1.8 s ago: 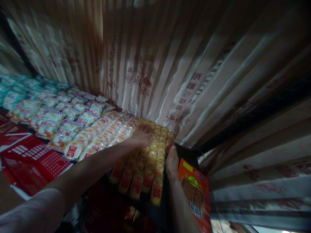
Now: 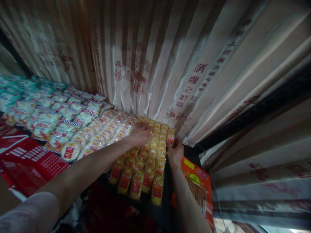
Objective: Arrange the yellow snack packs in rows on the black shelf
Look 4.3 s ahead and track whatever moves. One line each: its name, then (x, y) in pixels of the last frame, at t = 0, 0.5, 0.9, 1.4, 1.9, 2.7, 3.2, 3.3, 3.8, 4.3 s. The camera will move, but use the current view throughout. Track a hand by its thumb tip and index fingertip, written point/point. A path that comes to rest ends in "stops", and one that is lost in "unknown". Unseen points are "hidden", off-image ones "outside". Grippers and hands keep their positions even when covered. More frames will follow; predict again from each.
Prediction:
left hand: (152, 134)/(152, 127) (152, 133)/(152, 127) (153, 132)/(153, 126) (156, 134)/(155, 127) (155, 135)/(155, 128) (154, 135)/(154, 128) (155, 134)/(154, 128) (156, 134)/(155, 127) (159, 135)/(158, 129) (159, 134)/(158, 129)
right hand: (168, 141)/(174, 137) (169, 141)/(174, 138) (171, 139)/(167, 135) (163, 136)/(159, 133) (161, 135)/(158, 132) (160, 135)/(157, 132) (175, 138)/(171, 133) (177, 139)/(174, 134) (173, 139)/(175, 135) (168, 140)/(173, 137)

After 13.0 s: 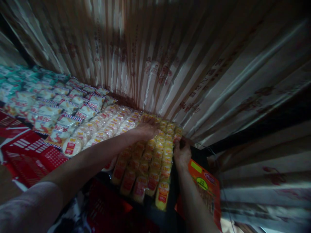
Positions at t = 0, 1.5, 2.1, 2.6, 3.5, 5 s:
yellow snack pack with red label: (177, 137) (177, 144) stops
yellow snack pack with red label: (162, 195) (162, 195) (157, 193) (157, 192) (163, 192) (158, 183)
left hand: (160, 131)/(160, 126) (142, 193)/(145, 170) (141, 192)/(143, 169) stops
right hand: (178, 140)/(181, 138) (180, 170)/(178, 158) (171, 176)/(170, 161) (171, 179)/(174, 165) (158, 187)/(176, 176) (157, 178)/(168, 164)

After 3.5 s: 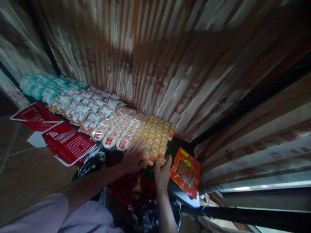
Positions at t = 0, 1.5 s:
right hand: (158, 157)/(169, 155) (157, 153)/(164, 147)

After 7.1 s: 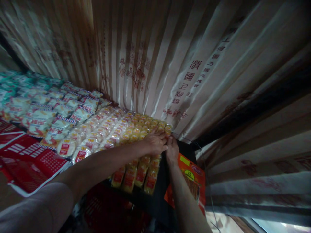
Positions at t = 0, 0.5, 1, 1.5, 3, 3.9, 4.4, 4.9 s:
yellow snack pack with red label: (168, 133) (167, 135) (167, 137) (170, 136) (168, 133) (158, 135) stops
left hand: (168, 147)/(167, 140) (166, 145)/(165, 140) (166, 146)/(164, 141) (166, 145)/(164, 140) (162, 143)/(163, 137) (83, 149)/(83, 135) (87, 147)/(86, 135) (87, 146)/(86, 134)
right hand: (171, 136)/(169, 134) (167, 139)/(169, 135) (164, 139)/(169, 134) (165, 138)/(176, 135) (168, 138)/(173, 134) (104, 127)/(110, 120) (91, 125)/(99, 119) (92, 125)/(99, 119)

